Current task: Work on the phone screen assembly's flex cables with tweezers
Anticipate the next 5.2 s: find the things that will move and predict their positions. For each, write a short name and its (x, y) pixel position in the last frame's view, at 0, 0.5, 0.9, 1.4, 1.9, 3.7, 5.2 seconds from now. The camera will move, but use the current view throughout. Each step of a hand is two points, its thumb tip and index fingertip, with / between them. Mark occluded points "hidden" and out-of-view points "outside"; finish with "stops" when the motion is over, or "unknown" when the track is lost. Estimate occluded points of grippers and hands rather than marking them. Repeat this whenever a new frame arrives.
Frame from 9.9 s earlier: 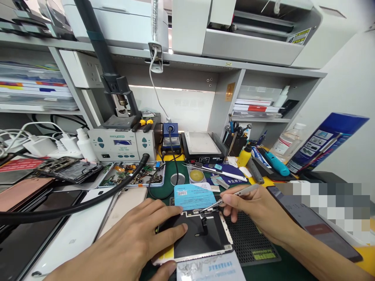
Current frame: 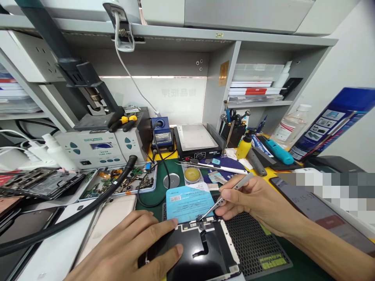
silver metal tweezers: (226, 196) (225, 196) (225, 196) (225, 195) (225, 196) (245, 215) (227, 254)
phone screen assembly: (193, 252) (193, 252) (194, 251) (194, 251) (194, 251) (194, 252) (186, 258)
left hand: (148, 265)/(180, 251) (150, 256)/(180, 246) (153, 252)/(178, 248) (152, 253)/(179, 251) (151, 254)/(180, 252) (160, 271)/(181, 246) (166, 274)/(179, 249)
right hand: (221, 193)/(222, 194) (221, 189)/(222, 193) (221, 190)/(221, 194) (219, 188)/(222, 193) (220, 189)/(223, 195) (232, 223)/(234, 226) (226, 271)/(214, 262)

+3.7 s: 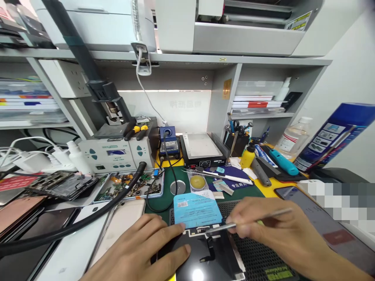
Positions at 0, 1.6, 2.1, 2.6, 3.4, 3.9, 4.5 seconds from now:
silver metal tweezers: (248, 221) (231, 257) hidden hidden (238, 236) stops
phone screen assembly: (200, 256) (193, 261) (193, 261) (194, 262) (199, 259) stops
left hand: (169, 271)/(188, 249) (174, 276)/(186, 251) (177, 260)/(192, 251) (179, 266)/(191, 251) (175, 273)/(193, 269) (177, 268)/(191, 265) (177, 268)/(194, 248)
right hand: (236, 229)/(238, 231) (231, 275)/(220, 263) unknown

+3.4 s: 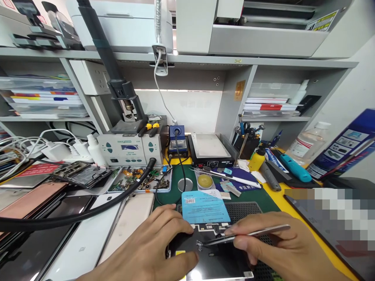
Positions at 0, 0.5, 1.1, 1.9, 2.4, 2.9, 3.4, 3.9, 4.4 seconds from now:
silver metal tweezers: (246, 235) (246, 233) (246, 232) (258, 202) (257, 190) (260, 208) (268, 209) (263, 208) (246, 193)
phone screen assembly: (207, 253) (208, 254) (208, 254) (210, 253) (207, 252) (207, 252) (208, 225) (184, 189) (179, 194)
left hand: (184, 263)/(202, 262) (186, 259)/(199, 258) (185, 259)/(203, 242) (187, 262)/(205, 239) (195, 273)/(202, 243) (161, 270)/(186, 226) (166, 226)/(162, 174) (194, 186)/(202, 175) (188, 192)/(193, 184)
right hand: (235, 240)/(230, 238) (235, 238)/(230, 237) (236, 234)/(232, 234) (248, 197)/(259, 223) (251, 184)/(247, 191) (249, 221)/(252, 227) (256, 241)/(265, 227) (284, 198)/(271, 225) (251, 176)/(245, 193)

